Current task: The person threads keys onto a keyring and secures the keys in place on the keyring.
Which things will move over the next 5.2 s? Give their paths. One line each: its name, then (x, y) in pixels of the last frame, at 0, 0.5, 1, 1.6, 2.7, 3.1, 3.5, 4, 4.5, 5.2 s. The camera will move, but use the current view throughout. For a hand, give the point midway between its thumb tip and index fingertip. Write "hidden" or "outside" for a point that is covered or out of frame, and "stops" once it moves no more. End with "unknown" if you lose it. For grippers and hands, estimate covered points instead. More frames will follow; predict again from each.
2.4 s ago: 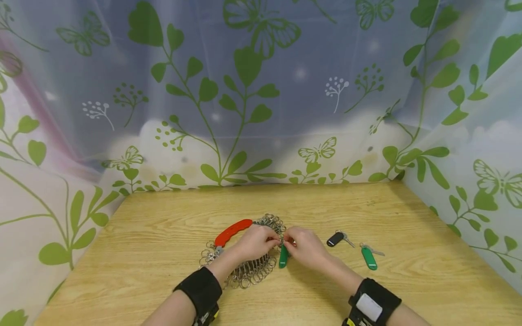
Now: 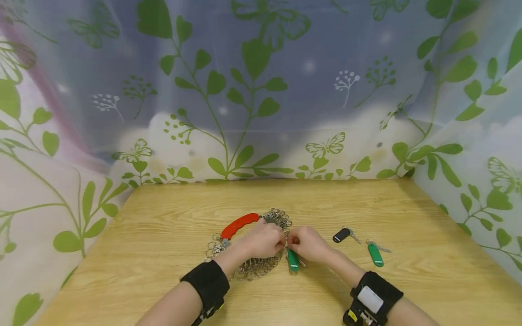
key with black tag: (344, 235) (344, 235) (344, 235) (344, 235) (341, 235) (337, 237) (337, 236) (336, 237) (333, 236) (330, 236)
left hand: (281, 243) (280, 243) (278, 243) (272, 241) (277, 243) (276, 255) (278, 254) (278, 252) (278, 245) (280, 243)
right hand: (288, 241) (294, 243) (295, 252) (294, 254) (340, 226) (338, 229) (338, 226) (338, 226) (335, 226) (333, 226)

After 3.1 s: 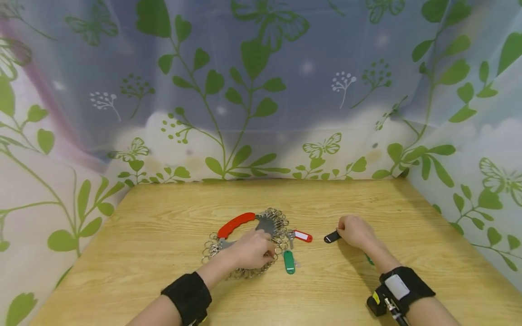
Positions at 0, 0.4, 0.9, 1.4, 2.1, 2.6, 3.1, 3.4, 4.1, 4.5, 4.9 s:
key with black tag: (334, 236) (333, 236) (332, 236) (329, 235) (327, 235) (325, 223) (332, 232) (312, 246) (289, 254) stops
left hand: (273, 254) (275, 254) (275, 251) (275, 244) (277, 243) unknown
right hand: (335, 228) (334, 226) (334, 225) (331, 226) (329, 225) (325, 212) (318, 215) (298, 230) (276, 239) stops

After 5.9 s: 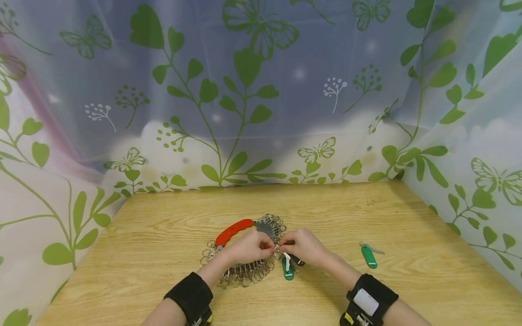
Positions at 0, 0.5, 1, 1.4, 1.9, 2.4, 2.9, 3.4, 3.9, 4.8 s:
key with black tag: (291, 259) (287, 260) (282, 252) (281, 252) (278, 255) (280, 254) (282, 253) (279, 254) stops

